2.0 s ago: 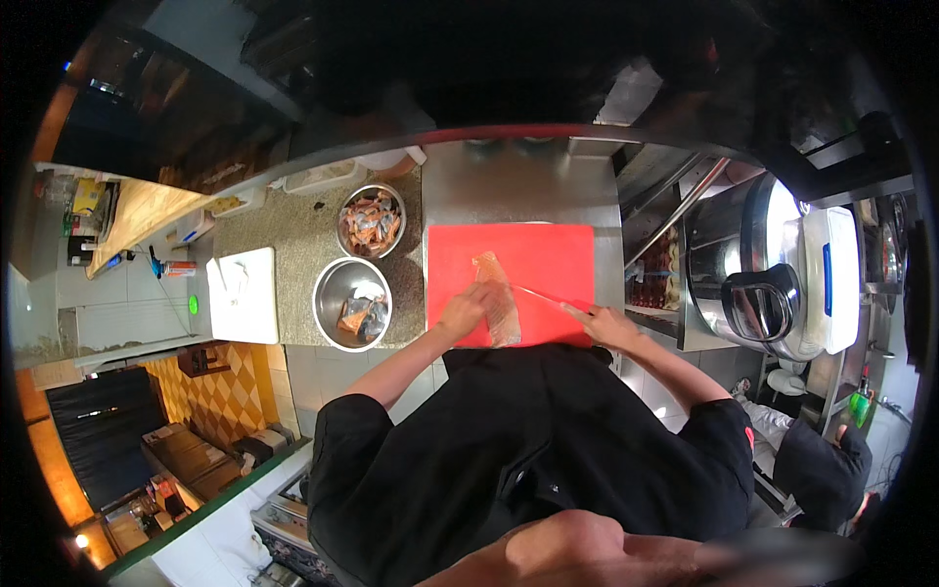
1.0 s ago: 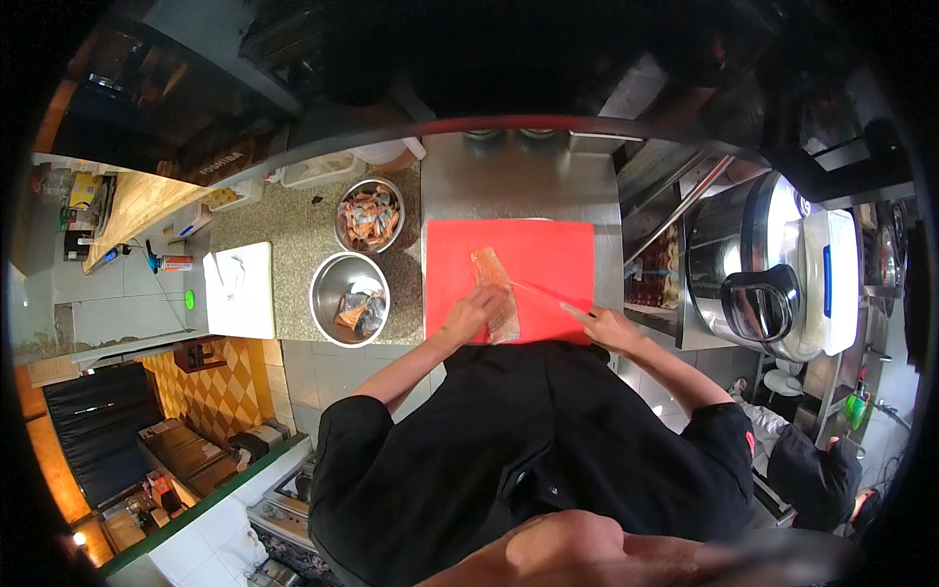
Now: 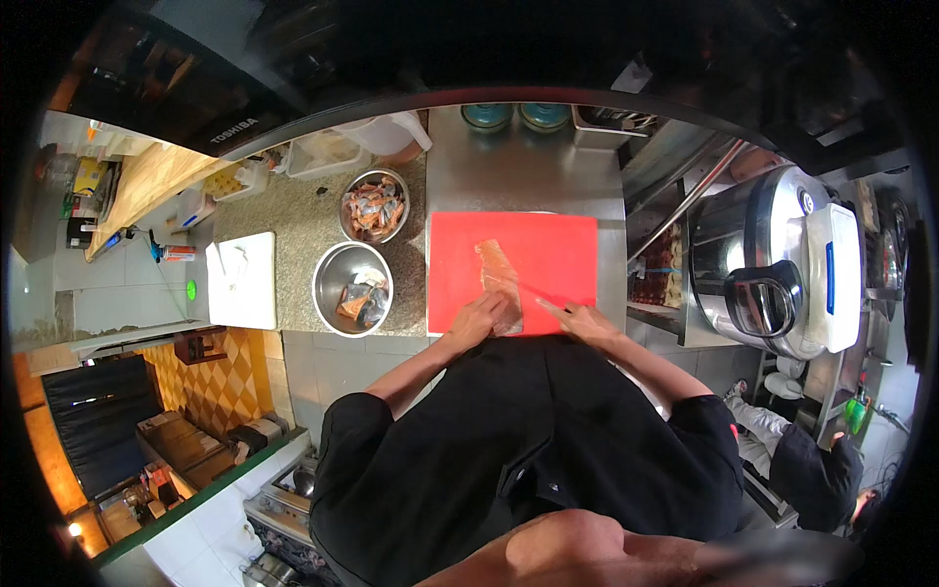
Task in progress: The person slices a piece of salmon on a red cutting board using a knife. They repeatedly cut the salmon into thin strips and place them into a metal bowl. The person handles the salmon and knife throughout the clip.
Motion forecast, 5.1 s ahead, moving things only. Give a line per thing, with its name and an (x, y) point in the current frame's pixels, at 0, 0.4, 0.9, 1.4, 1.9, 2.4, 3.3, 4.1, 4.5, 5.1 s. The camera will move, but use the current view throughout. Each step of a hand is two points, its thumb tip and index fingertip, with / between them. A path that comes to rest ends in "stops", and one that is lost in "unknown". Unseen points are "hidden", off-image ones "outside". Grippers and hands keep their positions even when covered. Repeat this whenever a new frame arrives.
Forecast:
long kitchen knife: (534, 298) (504, 284) (538, 298) (508, 292) (563, 315) (520, 304) (525, 309) (529, 314) (507, 305) (528, 319)
left hand: (496, 316)/(507, 300) (493, 317)/(505, 301) (498, 324)/(509, 306) (496, 322)/(507, 304) (502, 323)/(508, 305) (500, 325)/(506, 309) (504, 326)/(508, 313) (504, 330)/(509, 317) stops
right hand: (569, 325)/(542, 297) (537, 307)/(508, 285) (571, 327)/(544, 304) (541, 319)/(513, 294) (594, 349)/(574, 321) (553, 324)/(524, 301) (558, 330)/(530, 307) (563, 337)/(538, 315) (547, 327)/(516, 306) (559, 339)/(533, 317)

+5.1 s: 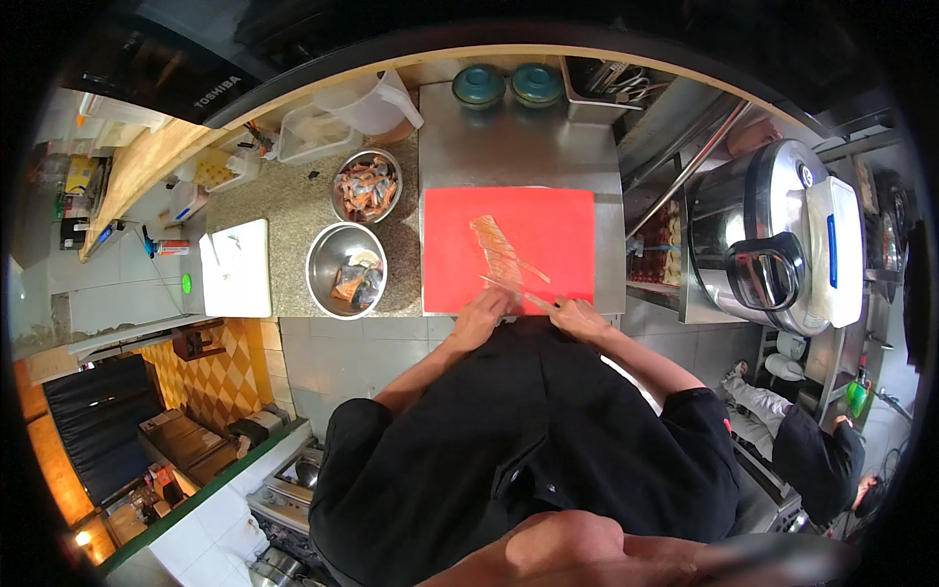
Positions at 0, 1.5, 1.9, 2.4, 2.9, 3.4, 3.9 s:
long kitchen knife: (525, 295) (560, 310) (519, 304) (534, 306) (564, 297) (559, 289) (528, 299)
left hand: (499, 310)/(506, 299) (497, 316)/(508, 304) (496, 322)/(505, 311) (497, 320)/(507, 308) (506, 304)/(492, 286) (504, 313)/(498, 296) (457, 289)/(451, 285)
right hand: (557, 315)/(530, 292) (601, 339)/(571, 316) (553, 325)/(525, 304) (572, 330)/(544, 310) (590, 330)/(574, 302) (581, 321)/(570, 294) (549, 325)/(533, 302)

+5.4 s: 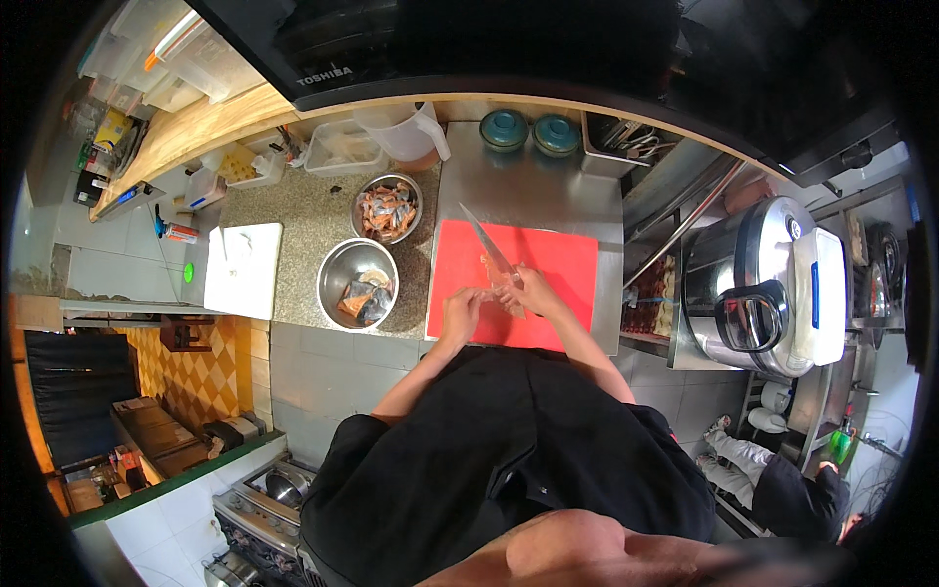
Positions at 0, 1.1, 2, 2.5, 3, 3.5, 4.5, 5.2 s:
long kitchen knife: (491, 249) (493, 247) (531, 249) (543, 242) (511, 265) (508, 271) (500, 273) (521, 315)
small salmon end piece: (489, 295) (471, 282) (464, 282) (490, 299) (491, 311) (478, 320) (477, 303) (472, 302)
left hand: (480, 294)/(483, 291) (464, 273)/(470, 283) (464, 278)/(466, 287) (486, 301)/(482, 306) (494, 318)/(490, 309) (479, 329)/(471, 313) (466, 296)/(462, 285) (465, 313)/(472, 296)
right hand: (507, 284)/(501, 277) (480, 288)/(490, 287) (523, 281)/(531, 282) (545, 280)/(554, 277) (501, 315)/(503, 308) (491, 316)/(498, 319) (491, 308)/(498, 302) (518, 336)/(530, 333)

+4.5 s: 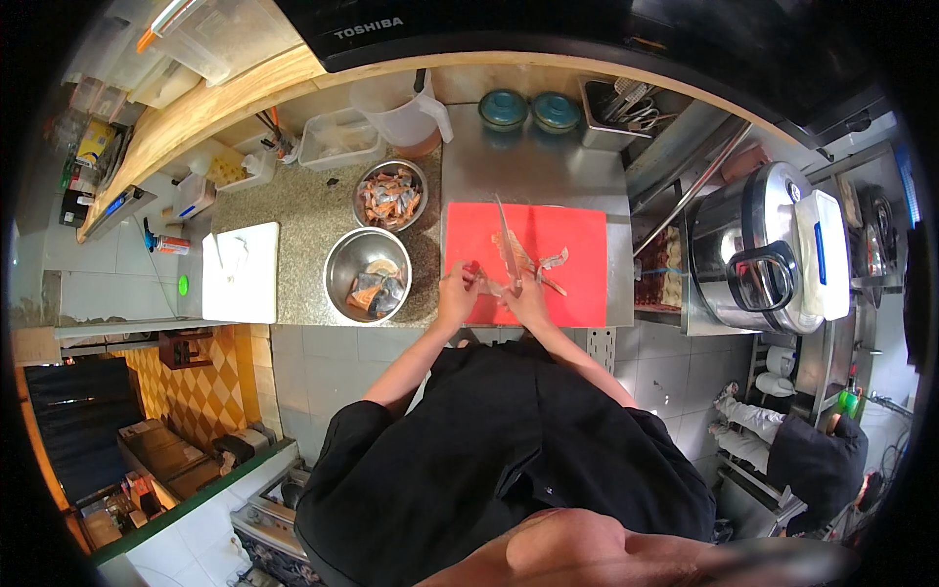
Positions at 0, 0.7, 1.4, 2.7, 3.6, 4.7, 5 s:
long kitchen knife: (511, 252) (535, 294) (498, 291) (520, 312) (493, 299) (540, 236) (525, 231)
left hand: (478, 279)/(473, 267) (479, 296)/(485, 278) (475, 306)/(483, 292) (475, 306)/(484, 292) (469, 307)/(478, 293) (476, 290)/(481, 276) (499, 270)/(496, 240)
right hand: (505, 288)/(511, 282) (534, 315)/(546, 311) (518, 321)/(504, 293) (556, 356)/(539, 326) (522, 328)/(503, 301) (543, 275)/(560, 262) (534, 267)/(546, 262)

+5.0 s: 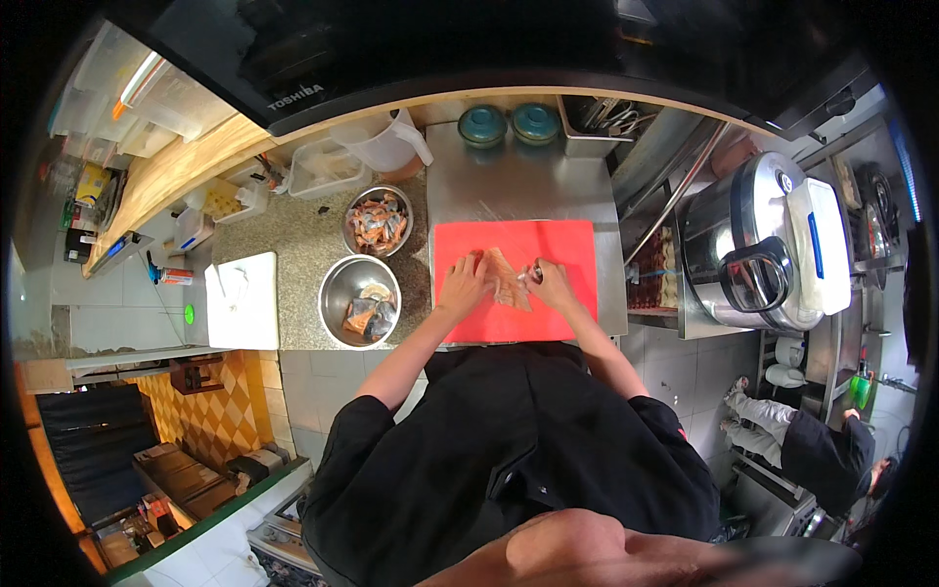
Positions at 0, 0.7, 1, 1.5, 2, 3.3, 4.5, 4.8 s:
long kitchen knife: (514, 247) (510, 232) (506, 231) (403, 194) (525, 256) (496, 260) (589, 273) (586, 271)
salmon piece: (505, 279) (515, 281) (492, 267) (371, 224) stops
long skin-on salmon strip: (379, 318) (379, 318) (379, 318) (379, 318) (377, 321) (339, 299) (446, 219) (483, 248)
left hand: (490, 286)/(485, 257) (508, 292)/(507, 272) (488, 273)/(490, 264) (376, 218)/(373, 205) (377, 316)/(357, 303) (331, 284)/(337, 292) (430, 199)/(422, 196) (487, 272)/(480, 253)
right hand: (525, 281)/(537, 275) (518, 286)/(528, 276) (491, 273)/(508, 273) (416, 227)/(420, 218) (537, 294)/(544, 287) (504, 294)/(509, 288) (582, 309)/(587, 310) (585, 310)/(589, 309)

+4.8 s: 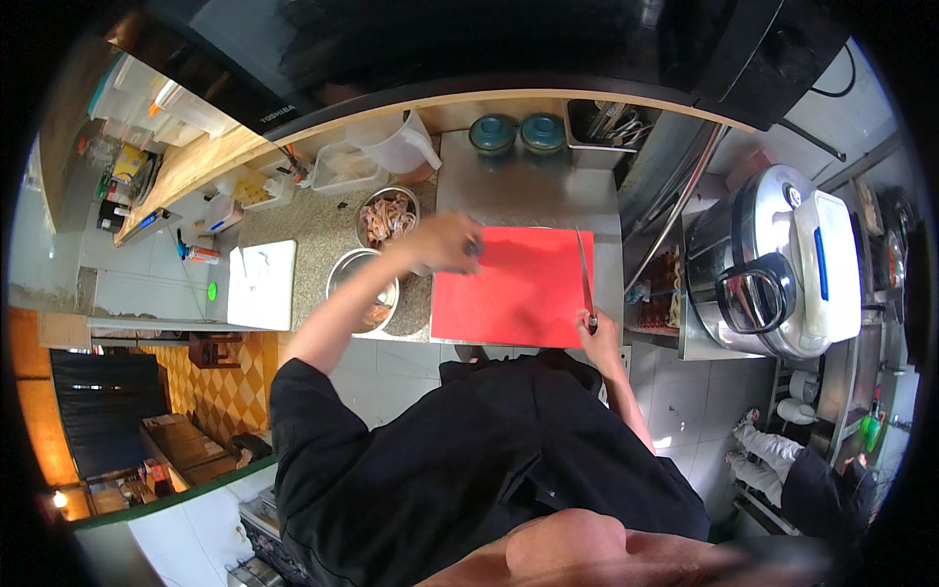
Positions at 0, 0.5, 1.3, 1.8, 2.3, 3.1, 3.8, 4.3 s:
long kitchen knife: (585, 282) (573, 265) (519, 264) (483, 242) (490, 255) (520, 228) (541, 283) (559, 287)
long skin-on salmon strip: (472, 247) (504, 294) (502, 307) (512, 303) (514, 306) (501, 277) (499, 305) (506, 303)
left hand: (479, 270)/(476, 253) (521, 360)/(534, 341) (488, 311)/(476, 302) (495, 281)/(483, 273) (498, 280)/(488, 275) (484, 265)/(474, 253) (501, 374)/(503, 369) (495, 288)/(504, 270)
right hand: (580, 320)/(585, 319) (573, 306)/(583, 310) (517, 310)/(533, 307) (496, 271)/(497, 261) (501, 277)/(502, 265) (524, 264)/(539, 264) (542, 309)/(556, 312) (565, 312)/(574, 292)

